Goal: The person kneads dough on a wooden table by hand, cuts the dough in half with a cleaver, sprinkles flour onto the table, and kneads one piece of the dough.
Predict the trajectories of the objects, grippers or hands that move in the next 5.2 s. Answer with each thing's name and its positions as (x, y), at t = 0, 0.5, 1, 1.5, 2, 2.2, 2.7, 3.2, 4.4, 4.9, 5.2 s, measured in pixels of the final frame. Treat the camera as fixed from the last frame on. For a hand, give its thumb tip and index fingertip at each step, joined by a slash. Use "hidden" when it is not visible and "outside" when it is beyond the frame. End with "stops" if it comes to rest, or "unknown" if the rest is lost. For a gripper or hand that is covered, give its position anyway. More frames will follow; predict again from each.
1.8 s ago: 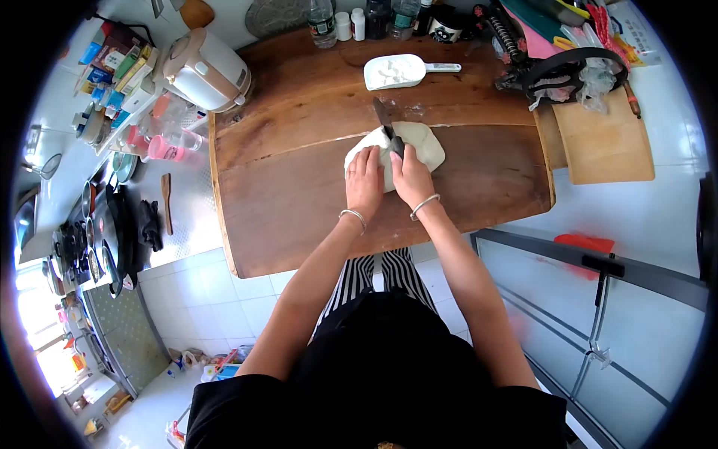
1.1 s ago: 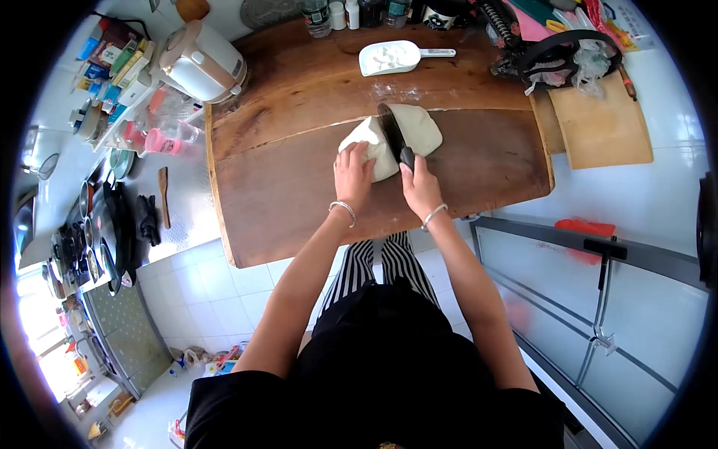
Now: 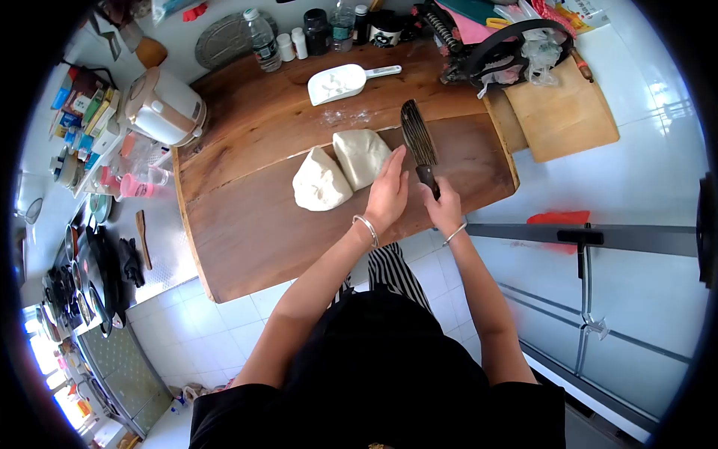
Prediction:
black cleaver: (420, 144) (445, 119) (436, 115) stops
piece of white dough: (321, 182) (321, 182) (321, 182) (321, 182) (321, 182) (321, 182) (321, 182) (321, 182) (321, 182) (315, 207) (308, 211)
piece of white dough: (362, 157) (362, 157) (367, 151) (392, 181) (391, 177) (391, 177) (391, 177) (392, 175) (360, 106) stops
left hand: (404, 175)/(403, 149) (443, 148)/(436, 131) (352, 142)/(336, 121) (402, 165)/(399, 141) (331, 96)/(333, 102) (335, 89)/(349, 93) (331, 89)/(338, 93) (381, 196)/(361, 177) (335, 116)/(321, 97) (287, 178)/(285, 177) (278, 176)/(268, 169)
right hand: (420, 186)/(429, 185) (457, 151)/(463, 145) (364, 85)/(359, 82) (393, 146)/(396, 150) (341, 85)/(338, 86) (344, 79)/(342, 79) (365, 91)/(367, 93) (386, 123)/(387, 121) (397, 116)/(395, 106) (318, 209)/(314, 194) (323, 113)/(320, 111)

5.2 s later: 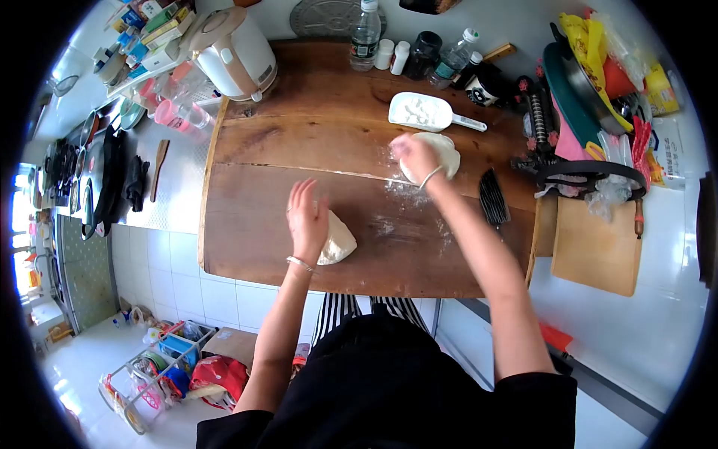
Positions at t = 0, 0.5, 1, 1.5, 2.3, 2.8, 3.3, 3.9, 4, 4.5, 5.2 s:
piece of white dough: (333, 238) (319, 227) (320, 236) (307, 249) (367, 251) (369, 209) (361, 238) (359, 220) (355, 251) (362, 225) (363, 235)
left hand: (321, 196)/(315, 183) (404, 132)/(407, 117) (340, 247)/(339, 232) (282, 249)/(276, 234) (362, 243)/(362, 234) (365, 172)/(359, 178) (358, 233)/(356, 223) (360, 186)/(355, 187) (358, 222)/(355, 221) (364, 184)/(358, 188) (368, 215)/(366, 209)
right hand: (393, 150)/(391, 145) (408, 116)/(409, 112) (386, 216)/(386, 217) (327, 242)/(326, 233) (368, 250)/(372, 242) (370, 177)/(372, 180) (363, 236)/(364, 228) (368, 183)/(366, 179) (363, 220)/(363, 214) (370, 183)/(374, 183) (373, 214)/(374, 204)

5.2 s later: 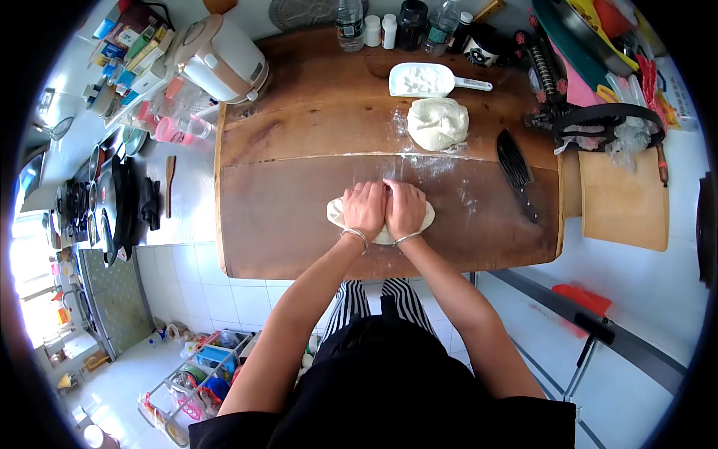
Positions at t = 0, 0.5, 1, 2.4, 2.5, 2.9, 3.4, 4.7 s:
piece of white dough: (381, 214) (384, 206) (382, 207) (378, 235) (369, 241) (379, 225) stops
left hand: (383, 192)/(381, 187) (381, 173)/(379, 174) (383, 185)/(385, 181) (391, 203)/(384, 205) (398, 235)/(396, 231) (402, 197)/(396, 194) (410, 146)/(408, 143) (545, 288)/(540, 284)
right hand: (388, 191)/(388, 180) (433, 123)/(450, 104) (405, 176)/(407, 161) (397, 199)/(392, 194) (406, 229)/(403, 222) (406, 196)/(410, 190) (423, 175)/(424, 168) (552, 295)/(558, 287)

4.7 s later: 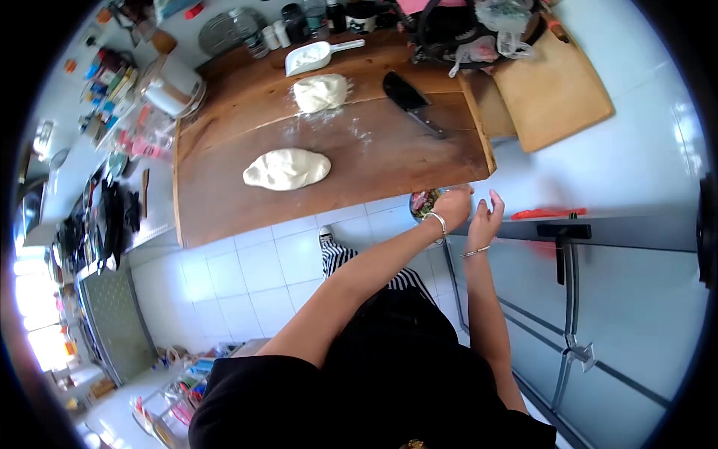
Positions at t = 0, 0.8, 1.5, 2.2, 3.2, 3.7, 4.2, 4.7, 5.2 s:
piece of white dough: (287, 169) (292, 168) (280, 176) (353, 134) (303, 151) (303, 150) (303, 150) (297, 152) (296, 159)
left hand: (473, 196)/(468, 196) (271, 161)/(267, 153) (270, 163)/(270, 162) (351, 116)/(346, 116) (246, 163)/(243, 160) (314, 209)/(311, 209) (434, 210)/(435, 205) (260, 152)/(251, 146) (262, 183)/(256, 182)
right hand: (484, 200)/(490, 191) (275, 143)/(277, 139) (271, 168)/(276, 161) (357, 109)/(360, 109) (304, 121)/(312, 127) (340, 132)/(336, 131) (427, 172)/(425, 168) (314, 148)/(322, 140) (314, 110)/(314, 115)

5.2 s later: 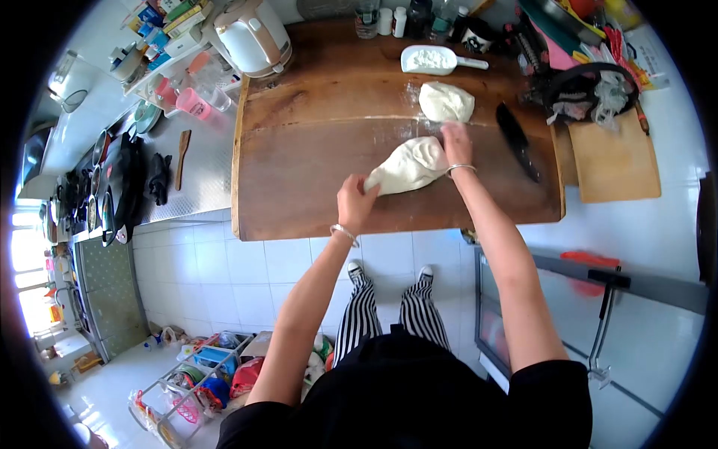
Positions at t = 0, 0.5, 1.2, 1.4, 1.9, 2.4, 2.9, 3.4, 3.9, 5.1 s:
piece of white dough: (408, 166) (393, 184) (391, 179) (387, 191) (373, 148) (415, 191) (404, 149) (426, 180) (427, 188) (415, 163)
left hand: (377, 186)/(366, 182) (400, 178)/(390, 156) (378, 143)/(378, 155) (378, 192)/(373, 177) (366, 98)/(366, 105) (419, 150)/(415, 155) (414, 113)/(409, 115) (430, 144)/(424, 140) (435, 155)/(428, 159) (429, 134)/(429, 130)
right hand: (452, 125)/(443, 128) (403, 169)/(400, 160) (400, 140)/(396, 148) (384, 196)/(386, 184) (373, 98)/(377, 105) (424, 145)/(425, 151) (419, 112)/(420, 112) (437, 145)/(436, 140) (441, 154)/(433, 157) (439, 135)/(436, 134)

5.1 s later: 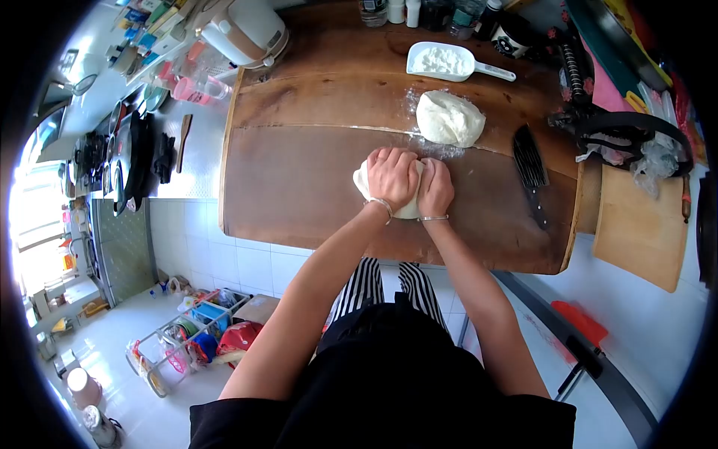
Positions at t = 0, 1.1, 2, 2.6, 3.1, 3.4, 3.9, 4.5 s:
piece of white dough: (398, 187) (391, 191) (372, 178) (334, 183) (321, 198) (317, 212) (343, 191) (368, 130)
left hand: (412, 164)/(414, 158) (391, 143)/(384, 138) (374, 135)/(371, 137) (328, 153)/(332, 148) (337, 213)/(331, 191) (323, 231)/(323, 208) (344, 201)/(351, 174) (365, 89)/(361, 96)
right hand: (428, 163)/(426, 160) (400, 140)/(403, 144) (385, 138)/(391, 141) (419, 66)/(416, 59) (429, 91)/(426, 88) (376, 152)/(377, 151) (349, 184)/(355, 170) (374, 94)/(379, 98)

